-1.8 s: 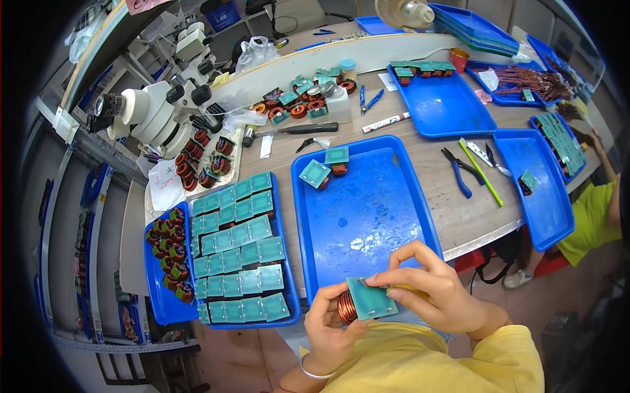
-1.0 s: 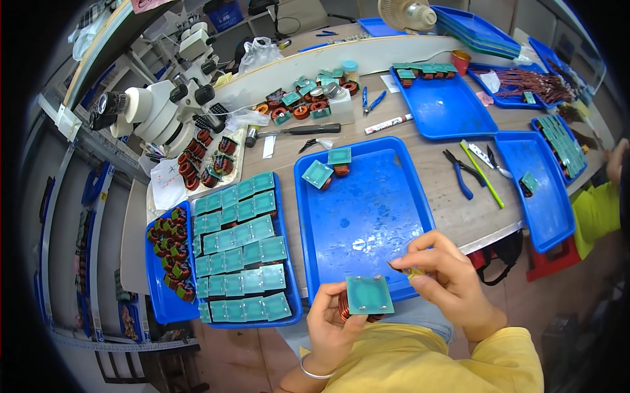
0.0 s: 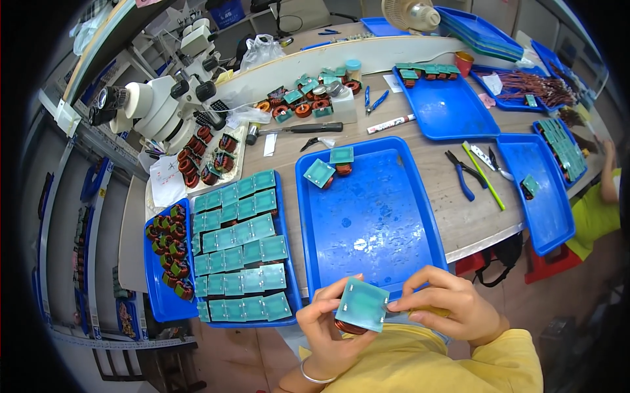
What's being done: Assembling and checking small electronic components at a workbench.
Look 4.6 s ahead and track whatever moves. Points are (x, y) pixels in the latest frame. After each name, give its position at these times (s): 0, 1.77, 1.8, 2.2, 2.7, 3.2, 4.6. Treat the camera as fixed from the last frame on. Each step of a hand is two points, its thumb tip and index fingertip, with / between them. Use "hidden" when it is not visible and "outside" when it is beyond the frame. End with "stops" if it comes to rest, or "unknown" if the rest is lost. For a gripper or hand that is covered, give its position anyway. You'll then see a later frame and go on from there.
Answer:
copper inductor with teal square base: (361, 307) (370, 304) (367, 301) (336, 288) (338, 293) (337, 300) (344, 314)
yellow utility knife: (425, 309) hidden hidden (412, 285) (412, 298) hidden hidden
left hand: (384, 318)/(334, 298) (383, 315)/(347, 282) (382, 316)/(341, 276) (322, 304)/(352, 266) (310, 297)/(355, 278) (319, 307)/(346, 287) (361, 328)/(336, 294)
right hand: (411, 320)/(396, 311) (439, 267)/(431, 256) (441, 266)/(435, 255) (413, 290)/(398, 278) (397, 310)/(382, 301) (408, 285)/(394, 270) (396, 312)/(378, 307)

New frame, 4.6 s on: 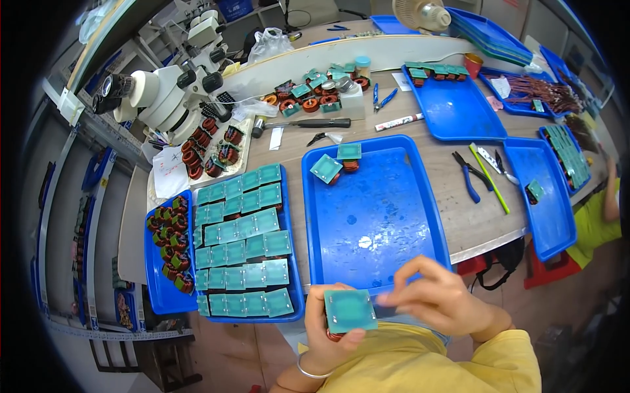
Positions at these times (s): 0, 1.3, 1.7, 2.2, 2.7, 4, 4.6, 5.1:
copper inductor with teal square base: (348, 312) (343, 316) (354, 312) (360, 306) (259, 283) hidden hidden hidden
yellow utility knife: hidden (412, 302) (414, 304) (443, 271) (460, 247) (475, 236) stops
left hand: (366, 327)/(341, 291) (321, 285)/(349, 337) (327, 289)/(382, 312) (331, 291)/(378, 297) (260, 291)/(259, 266) (142, 232)/(142, 226) (158, 231)/(150, 215) (172, 243)/(169, 229)
right hand: (401, 312)/(384, 306) (395, 312)/(381, 305) (394, 316)/(382, 308) (402, 330)/(383, 326) (460, 227)/(455, 214) (476, 236)/(477, 226) stops

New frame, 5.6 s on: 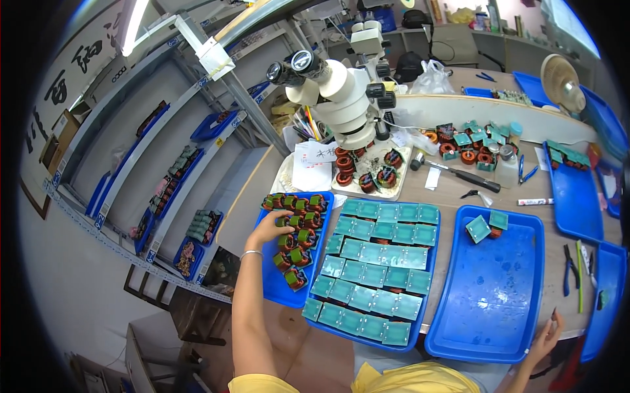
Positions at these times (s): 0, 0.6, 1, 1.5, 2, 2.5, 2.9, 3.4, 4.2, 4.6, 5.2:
small green-taped copper coil: (286, 242) (286, 242) (285, 239) (272, 220) (278, 221) (278, 221) (278, 221) (278, 221) hidden hidden hidden
small green-taped copper coil: (306, 238) (306, 238) (306, 238) (306, 238) (306, 238) (305, 237) (247, 208) (268, 217) (266, 217) (266, 217) hidden
small green-taped copper coil: (282, 260) (282, 260) (282, 260) (282, 260) (282, 260) (282, 260) (282, 260) (282, 260) (291, 238) (297, 240) (297, 240)
small green-taped copper coil: (300, 256) (300, 256) (300, 256) (300, 256) (300, 256) (300, 256) (300, 256) (300, 256) (308, 238) stops
small green-taped copper coil: (295, 278) (295, 278) (295, 278) (295, 278) (295, 278) (295, 278) (295, 278) (295, 278) (295, 278) (291, 273) (276, 236)
left hand: (293, 231)/(290, 215) (288, 229)/(289, 206) (289, 242)/(283, 231) (271, 220)/(269, 210) (305, 232)/(295, 222) (308, 240)/(301, 227) (251, 212)/(244, 202) (273, 222)/(257, 213) (301, 246)/(287, 221) (296, 280)/(286, 265) (276, 243)/(265, 220)
right hand: (550, 322)/(556, 313) (550, 322)/(555, 312) (549, 322)/(555, 312) (548, 323)/(554, 314) (548, 325)/(554, 315) (550, 323)/(557, 313) (549, 324)/(555, 314) (550, 322)/(557, 313) (551, 322)/(559, 313) (550, 324)/(556, 315) (541, 315)/(557, 295)

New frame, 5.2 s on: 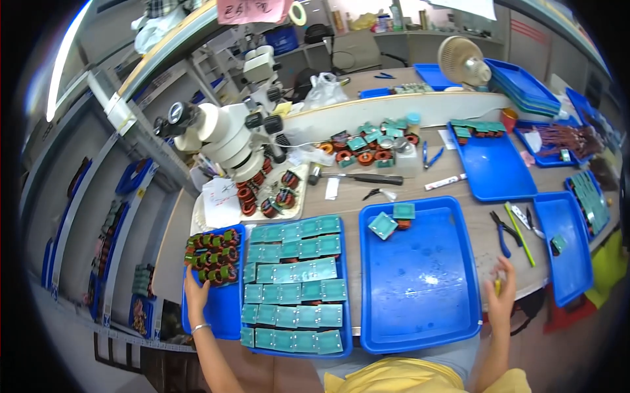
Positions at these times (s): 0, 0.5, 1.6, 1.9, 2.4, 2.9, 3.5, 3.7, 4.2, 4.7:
copper inductor with teal square base: (404, 213) (407, 216) (412, 337) (409, 343) (408, 346) (407, 359) (408, 350) (407, 346) (408, 355) (409, 357)
yellow utility knife: (497, 285) (417, 213) (454, 325) (448, 330) (448, 334) (453, 337) (458, 335) (456, 337) (458, 341) (459, 349)
left hand: (207, 283)/(191, 263) (275, 331)/(267, 315) (406, 360)/(401, 331) (413, 366)/(396, 336) (413, 368)/(393, 338) (382, 348)/(401, 346) (392, 345)/(408, 328) (398, 364)/(405, 325) (374, 357)/(419, 338) (402, 378)/(410, 333)
right hand: (485, 284)/(496, 260) (407, 228)/(410, 198) (420, 351)/(422, 318) (426, 352)/(410, 320) (425, 358)/(409, 319) (424, 368)/(417, 324) (420, 367)/(421, 327) (415, 361)/(424, 325) (420, 375)/(420, 333) (416, 378)/(428, 334)

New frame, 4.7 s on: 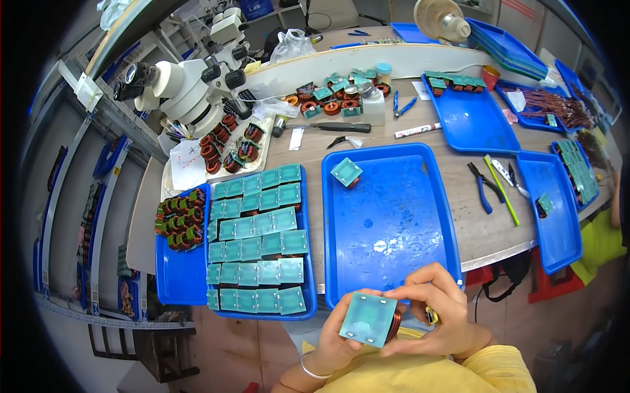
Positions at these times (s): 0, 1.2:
left hand: (359, 347)/(375, 293) (394, 352)/(359, 308)
right hand: (380, 347)/(392, 293) (409, 320)/(395, 309)

